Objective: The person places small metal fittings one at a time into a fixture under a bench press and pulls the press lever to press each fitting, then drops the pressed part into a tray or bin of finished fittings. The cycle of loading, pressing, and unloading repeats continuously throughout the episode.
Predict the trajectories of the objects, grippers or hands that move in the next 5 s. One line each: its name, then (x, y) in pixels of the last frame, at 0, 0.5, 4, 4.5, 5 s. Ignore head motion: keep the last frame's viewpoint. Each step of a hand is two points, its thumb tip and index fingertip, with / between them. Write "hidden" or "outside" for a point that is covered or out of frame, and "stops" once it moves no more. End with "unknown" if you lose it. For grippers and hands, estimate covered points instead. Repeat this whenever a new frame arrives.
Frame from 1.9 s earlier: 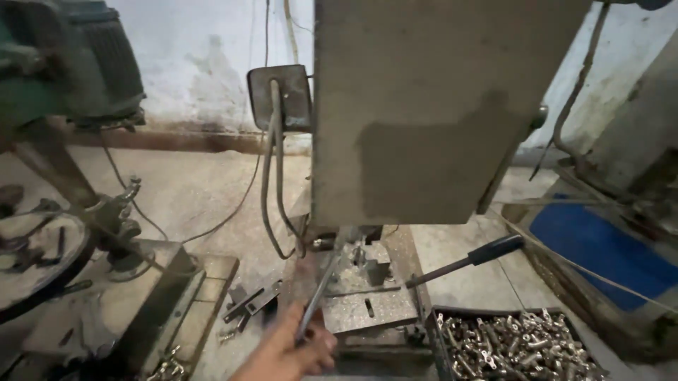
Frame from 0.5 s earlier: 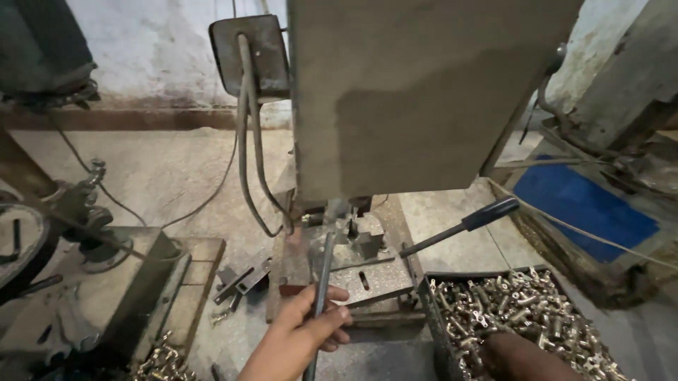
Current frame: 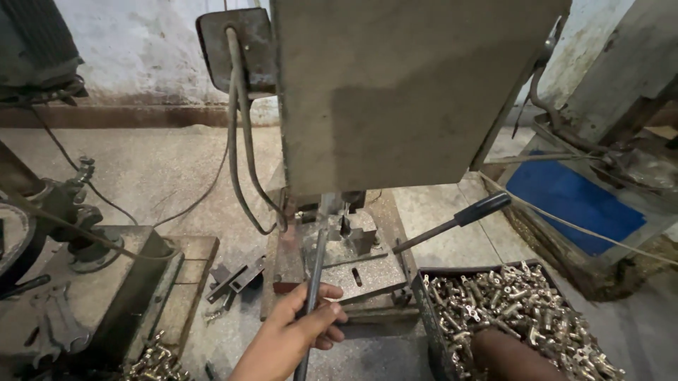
steel clamp lever rod: (311, 298) (308, 289) (323, 288) stops
small metal fitting: hidden (367, 262) (343, 222) stops
right hand: (482, 378)/(469, 350) (376, 275)/(379, 251) (498, 249)/(498, 250) (495, 251)/(496, 255) (501, 249)/(502, 248)

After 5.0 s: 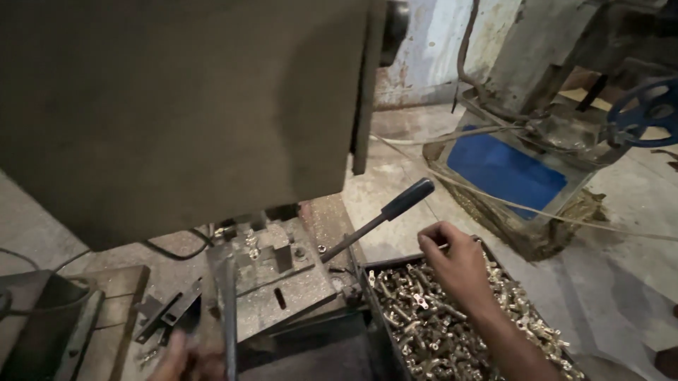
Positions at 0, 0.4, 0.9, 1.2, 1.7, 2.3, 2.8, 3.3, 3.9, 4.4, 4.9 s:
steel clamp lever rod: (230, 323) (227, 331) (224, 348) (225, 357) (211, 363) (210, 340) (220, 343) (219, 345) (172, 348) (171, 349) (181, 343)
press lever with black grip: (380, 217) (380, 217) (380, 217) (380, 217) (380, 217) (380, 217) (373, 237) (366, 238) (348, 231) stops
small metal fitting: hidden hidden hidden hidden (299, 302) (240, 252) (235, 247) (235, 247) (235, 247) hidden hidden
small metal fitting: hidden hidden hidden hidden hidden hidden hidden hidden hidden (352, 296) (217, 263)
right hand: (419, 242)/(422, 240) (421, 335)/(415, 327) (408, 357)/(399, 350) (411, 340)/(401, 333) (311, 320)/(316, 310) (239, 273)/(246, 264) (411, 203)/(401, 211) (421, 198)/(414, 210) (421, 345)/(415, 338) (354, 303)/(347, 289) (219, 284)/(223, 272)

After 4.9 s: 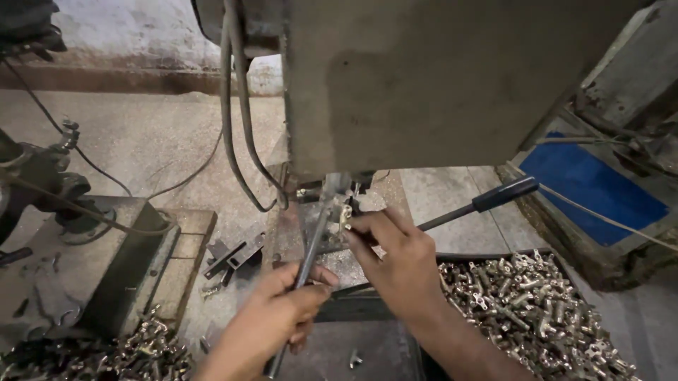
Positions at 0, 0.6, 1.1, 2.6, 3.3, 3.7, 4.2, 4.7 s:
steel clamp lever rod: (302, 280) (334, 297) (336, 294) (334, 291) (337, 290) (329, 295) (298, 287) (332, 297)
press lever with black grip: (474, 206) (475, 224) (474, 232) (473, 207) (476, 237) (474, 211) stops
small metal fitting: hidden hidden hidden hidden hidden hidden (432, 265) (353, 207)
left hand: (320, 296)/(328, 286) (361, 300)/(361, 291) (359, 296)/(361, 286) (365, 302)/(366, 293) (363, 299)/(364, 289) (353, 306)/(354, 298) (318, 298)/(324, 291) (357, 308)/(359, 298)
right hand: (349, 235)/(356, 225) (513, 186)/(517, 182) (510, 207)/(507, 219) (396, 228)/(401, 216) (513, 216)/(505, 218) (485, 298)/(486, 291) (434, 292)/(445, 286) (381, 236)/(390, 228)

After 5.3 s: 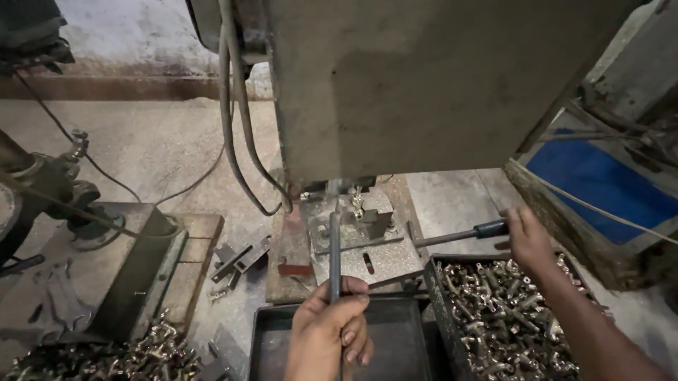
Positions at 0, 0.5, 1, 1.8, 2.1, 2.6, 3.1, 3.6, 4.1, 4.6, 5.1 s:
steel clamp lever rod: (335, 291) (331, 294) (297, 284) (298, 285) (295, 287) (298, 283) (300, 285) (334, 297) (336, 292) (334, 295) (296, 289)
press lever with black grip: (475, 232) (477, 212) (477, 212) (477, 212) (477, 212) (477, 212) (477, 212) (477, 212) (473, 232) (478, 212) (478, 212)
small metal fitting: hidden hidden hidden (481, 310) (487, 283) (404, 258) (351, 243) (355, 207) stops
left hand: (360, 301)/(362, 291) (354, 306)/(355, 297) (315, 298)/(322, 291) (318, 303)/(326, 291) (319, 301)/(326, 290) (320, 301)/(328, 292) (321, 300)/(328, 292) (361, 307)/(363, 297) (362, 299)/(362, 290) (361, 305)/(360, 299) (316, 305)/(325, 295)
right hand: (510, 211)/(504, 214) (484, 325)/(483, 314) (487, 333)/(499, 335) (490, 312)/(486, 308) (497, 277)/(486, 271) (409, 272)/(403, 252) (367, 260)/(369, 245) (465, 193)/(470, 181) (505, 212)/(498, 213) (498, 294)/(489, 285) (469, 320)/(471, 317)

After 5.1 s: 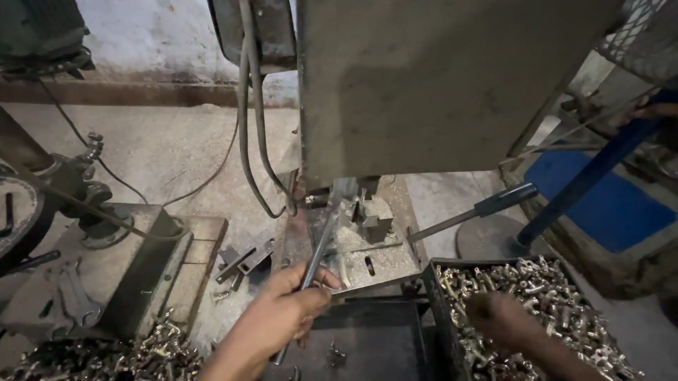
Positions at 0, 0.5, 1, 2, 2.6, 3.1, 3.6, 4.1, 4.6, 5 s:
steel clamp lever rod: (307, 283) (318, 282) (345, 285) (320, 282) (307, 280) (304, 282) (308, 280) (342, 287) (341, 288) (338, 293)
press lever with black grip: (475, 212) (475, 212) (479, 221) (482, 211) (482, 211) (482, 211) (482, 211) (478, 222) (474, 228) (471, 210)
small metal fitting: hidden hidden hidden hidden hidden (417, 274) (360, 210) stops
left hand: (326, 298)/(334, 289) (341, 300)/(346, 293) (368, 294)/(372, 286) (339, 297)/(345, 289) (326, 295)/(336, 287) (324, 298)/(335, 287) (332, 299)/(341, 290) (366, 295)/(369, 287) (368, 297)/(370, 288) (356, 304)/(357, 298)
right hand: (472, 322)/(474, 318) (366, 231)/(375, 221) (512, 199)/(505, 199) (491, 357)/(476, 343) (482, 348)/(482, 343) (431, 284)/(431, 277) (360, 231)/(369, 224) (515, 195)/(512, 203) (523, 202)/(508, 209) (489, 351)/(484, 348)

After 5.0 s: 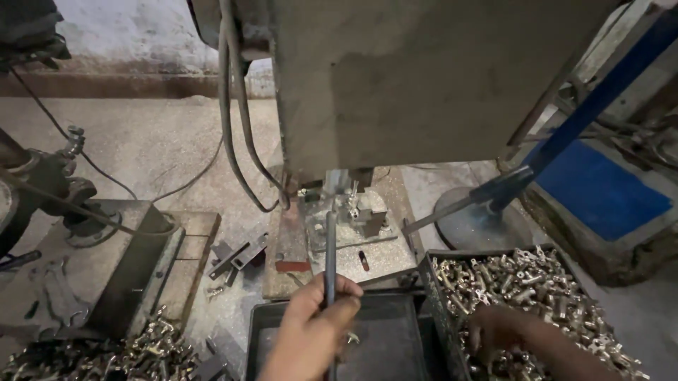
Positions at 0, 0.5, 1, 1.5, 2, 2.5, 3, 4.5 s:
steel clamp lever rod: (329, 289) (290, 277) (292, 277) (336, 286) (339, 285) (335, 282) (334, 283) (293, 277)
press lever with black grip: (470, 198) (470, 198) (470, 198) (470, 198) (470, 198) (472, 216) (476, 214) (467, 201)
small metal fitting: hidden hidden (367, 239) (356, 198) (356, 198) (356, 198) (356, 198) hidden
left hand: (348, 299)/(349, 293) (308, 292)/(321, 282) (314, 293)/(323, 281) (361, 295)/(362, 284) (365, 292)/(367, 283) (362, 291)/(364, 282) (361, 291)/(362, 284) (316, 292)/(323, 286)
right hand: (482, 340)/(477, 337) (481, 315)/(484, 317) (379, 254)/(375, 245) (469, 182)/(474, 174) (571, 216)/(577, 193) (507, 243)/(514, 192) (518, 230)/(538, 201) (356, 228)/(358, 216)

